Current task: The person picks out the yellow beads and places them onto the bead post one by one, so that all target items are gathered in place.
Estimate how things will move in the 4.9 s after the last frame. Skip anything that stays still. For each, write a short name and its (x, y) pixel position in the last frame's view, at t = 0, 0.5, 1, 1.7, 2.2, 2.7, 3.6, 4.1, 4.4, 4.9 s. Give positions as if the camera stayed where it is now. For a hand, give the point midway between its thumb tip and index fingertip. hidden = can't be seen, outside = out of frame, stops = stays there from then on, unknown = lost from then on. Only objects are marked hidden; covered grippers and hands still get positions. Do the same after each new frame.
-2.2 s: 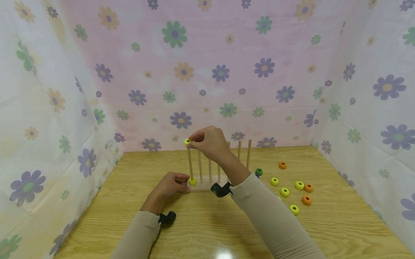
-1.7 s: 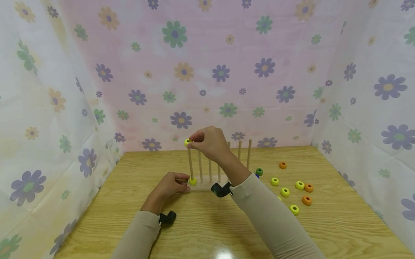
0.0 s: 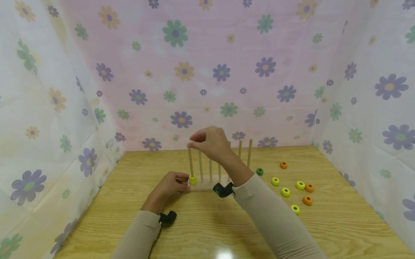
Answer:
right hand: (192, 143) (192, 143) (196, 149) (207, 163) (218, 167) (230, 168) (246, 173) (257, 174) (264, 171) (270, 172)

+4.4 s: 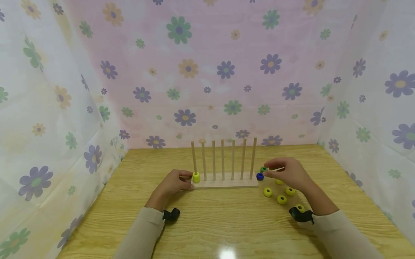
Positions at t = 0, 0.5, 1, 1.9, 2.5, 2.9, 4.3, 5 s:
yellow bead: (279, 182) (279, 182) (279, 182) (279, 179) (279, 180) (279, 179) (278, 172) (277, 164)
right hand: (268, 170) (275, 171) (279, 173) (283, 181) (284, 182) (284, 182) (283, 175) (282, 166)

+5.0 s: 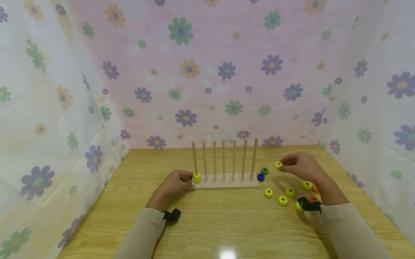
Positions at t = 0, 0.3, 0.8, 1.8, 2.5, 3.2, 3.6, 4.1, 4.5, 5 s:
yellow bead: (278, 165) (277, 160) (274, 154) (264, 144) (261, 138) (252, 135) (245, 134) (235, 134) (228, 135) (220, 136)
right hand: (283, 167) (282, 163) (278, 156) (269, 146) (265, 141) (256, 137) (249, 137) (239, 137) (232, 139) (224, 138)

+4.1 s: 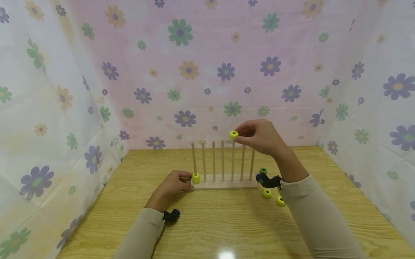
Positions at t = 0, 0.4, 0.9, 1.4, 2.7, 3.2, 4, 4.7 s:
yellow bead: (234, 135) (227, 136) (219, 136) (211, 137) (197, 140) (195, 141) stops
right hand: (238, 137) (231, 140) (223, 139) (215, 140) (201, 143) (199, 144) stops

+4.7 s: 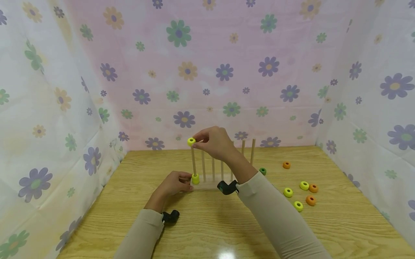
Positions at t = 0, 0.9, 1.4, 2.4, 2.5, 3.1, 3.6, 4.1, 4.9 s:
yellow bead: (191, 142) (191, 143) (191, 143) (191, 144) (191, 144) (195, 173) stops

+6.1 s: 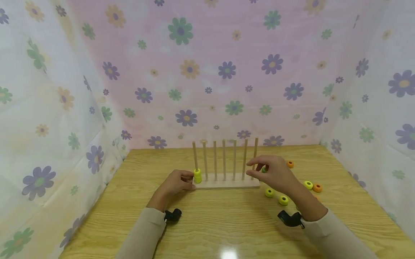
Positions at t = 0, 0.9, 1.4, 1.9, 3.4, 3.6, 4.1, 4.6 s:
yellow bead: (270, 193) (270, 193) (270, 193) (268, 192) (267, 187) (265, 185) (266, 181) (265, 179)
right hand: (251, 170) (266, 180) (272, 188) (272, 191) (270, 186) (270, 185) (269, 184) (269, 181)

